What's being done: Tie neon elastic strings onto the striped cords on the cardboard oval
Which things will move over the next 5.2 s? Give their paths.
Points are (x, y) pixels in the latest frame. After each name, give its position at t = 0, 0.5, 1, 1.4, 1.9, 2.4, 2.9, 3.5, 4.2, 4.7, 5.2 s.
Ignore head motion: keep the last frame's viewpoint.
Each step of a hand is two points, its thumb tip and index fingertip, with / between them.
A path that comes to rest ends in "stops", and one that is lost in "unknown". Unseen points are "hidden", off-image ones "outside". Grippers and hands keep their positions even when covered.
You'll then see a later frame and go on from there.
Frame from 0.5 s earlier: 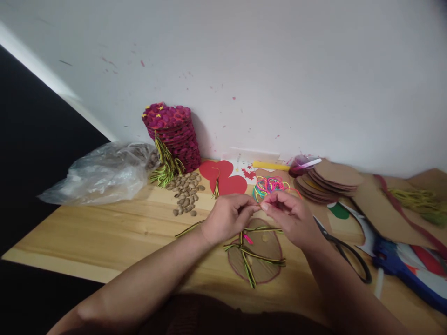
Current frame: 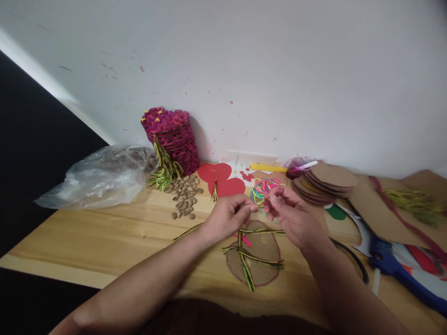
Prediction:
short yellow-black striped cord bundle: (261, 202) (283, 190) (257, 209) (256, 209) (266, 192) (252, 189) (236, 191) (215, 192) stops
left hand: (258, 207)/(254, 215) (244, 191)/(246, 199) (258, 203)/(262, 210) (261, 215)/(261, 221) (248, 191)/(253, 188) (241, 190)/(243, 194) (224, 172)/(253, 168) (235, 183)/(262, 181) (236, 184)/(263, 186) (238, 186)/(264, 187) (236, 187)/(269, 188)
right hand: (270, 196)/(271, 200) (297, 182)/(299, 184) (265, 198)/(266, 200) (271, 191)/(272, 194) (278, 191)/(279, 192) (266, 197)/(266, 195) (258, 201)/(256, 201) (261, 213)/(250, 199) (258, 210)/(250, 201) (258, 209)/(250, 205) (253, 217)/(251, 214)

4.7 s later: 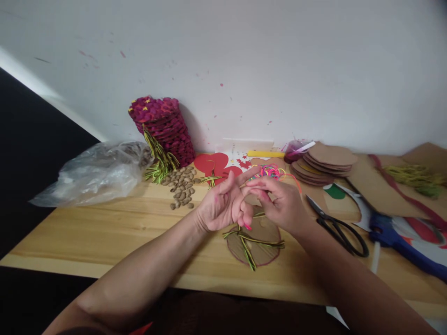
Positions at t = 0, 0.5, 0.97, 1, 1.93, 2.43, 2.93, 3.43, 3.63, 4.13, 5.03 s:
yellow-black striped cord bundle: (259, 215) (259, 215) (259, 215) (259, 215) (261, 188) (258, 189) (251, 186) (269, 184) (261, 191) (263, 189) (276, 181)
right hand: (255, 190)/(246, 187) (250, 198)/(248, 195) (258, 197)/(259, 197) (256, 203)/(257, 202) (261, 181)/(261, 184) (263, 178)/(259, 182) (260, 178)/(260, 195) (273, 177)/(266, 177) (264, 182)/(258, 182) (269, 175)/(263, 176) (281, 168)/(274, 169)

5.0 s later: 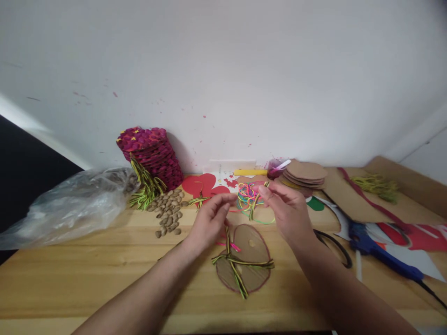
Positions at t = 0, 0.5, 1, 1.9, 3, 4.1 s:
yellow-black striped cord bundle: (255, 201) (246, 207) (264, 203) (242, 209) (247, 220) (249, 208)
left hand: (234, 205)/(238, 200) (246, 218)/(253, 225) (254, 229)/(253, 245) (235, 202)/(246, 200) (244, 210)/(253, 217) (247, 217)/(250, 222)
right hand: (259, 188)/(254, 190) (247, 199)/(244, 204) (281, 174)/(277, 175) (243, 200)/(240, 207) (248, 199)/(245, 206) (252, 197)/(246, 203)

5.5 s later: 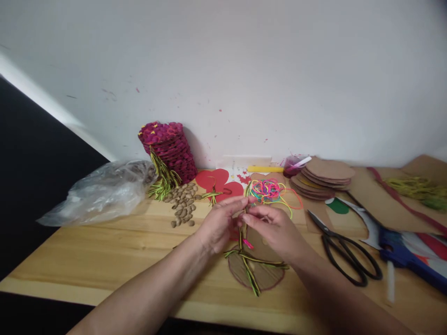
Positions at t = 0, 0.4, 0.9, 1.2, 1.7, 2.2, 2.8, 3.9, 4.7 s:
yellow-black striped cord bundle: (247, 202) (240, 201) (240, 200) (247, 206) (245, 204) (246, 205) (256, 201) (254, 201) (247, 207)
left hand: (249, 199)/(252, 199) (238, 192)/(242, 190) (244, 196)/(247, 194) (250, 201)/(253, 200) (247, 199)/(250, 198) (249, 199)/(251, 201) (259, 210)/(262, 216) (254, 204)/(255, 207) (250, 200)/(251, 201)
right hand: (243, 216)/(239, 219) (243, 218)/(244, 224) (251, 209)/(250, 209) (250, 211)/(251, 213) (252, 210)/(253, 213) (251, 208)/(252, 210) (257, 203)/(259, 207) (270, 191)/(268, 194) (257, 202)/(258, 204)

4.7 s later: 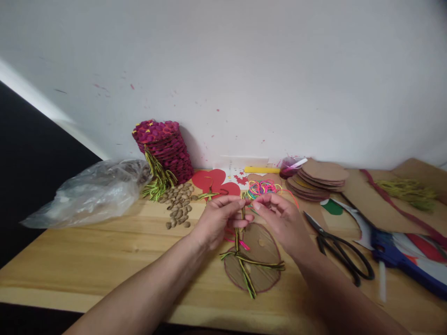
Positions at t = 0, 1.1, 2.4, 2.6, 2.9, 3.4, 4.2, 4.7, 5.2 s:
yellow-black striped cord bundle: (244, 208) (242, 205) (240, 202) (241, 204) (241, 202) (240, 201) (234, 205) (234, 204) (223, 189)
left hand: (247, 201)/(247, 202) (240, 194)/(239, 195) (235, 191)/(236, 191) (236, 191)/(237, 192) (236, 192)/(236, 191) (235, 190)/(236, 191) (238, 192)/(238, 195) (239, 194)/(240, 197) (227, 183)/(230, 186)
right hand: (254, 203)/(255, 205) (245, 210)/(243, 210) (250, 209)/(249, 209) (248, 209)/(248, 211) (252, 207)/(251, 210) (253, 205)/(253, 208) (252, 206)/(253, 206) (254, 210)/(255, 216) (284, 187)/(283, 195)

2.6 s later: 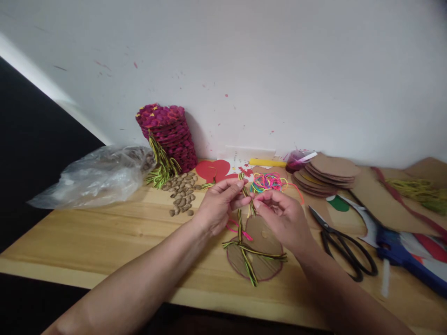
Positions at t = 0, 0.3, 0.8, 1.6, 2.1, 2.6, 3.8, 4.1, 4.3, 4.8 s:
yellow-black striped cord bundle: (247, 195) (247, 193) (247, 192) (240, 196) (240, 195) (230, 179) (258, 194) (245, 196) (247, 199) (252, 198)
left hand: (243, 182)/(244, 183) (243, 183)/(242, 182) (242, 180)/(242, 182) (245, 182)/(245, 185) (245, 185)/(247, 188) (234, 173)/(236, 176) (255, 198)/(251, 201) (249, 189)/(246, 194) (254, 197)/(249, 200) (253, 202)/(251, 207)
right hand: (255, 201)/(254, 202) (258, 198)/(257, 201) (260, 196)/(259, 200) (258, 197)/(259, 198) (262, 202)/(263, 208) (295, 180)/(292, 188) (269, 188)/(267, 196) (271, 187)/(265, 189) (265, 192)/(260, 193) (263, 195)/(263, 194)

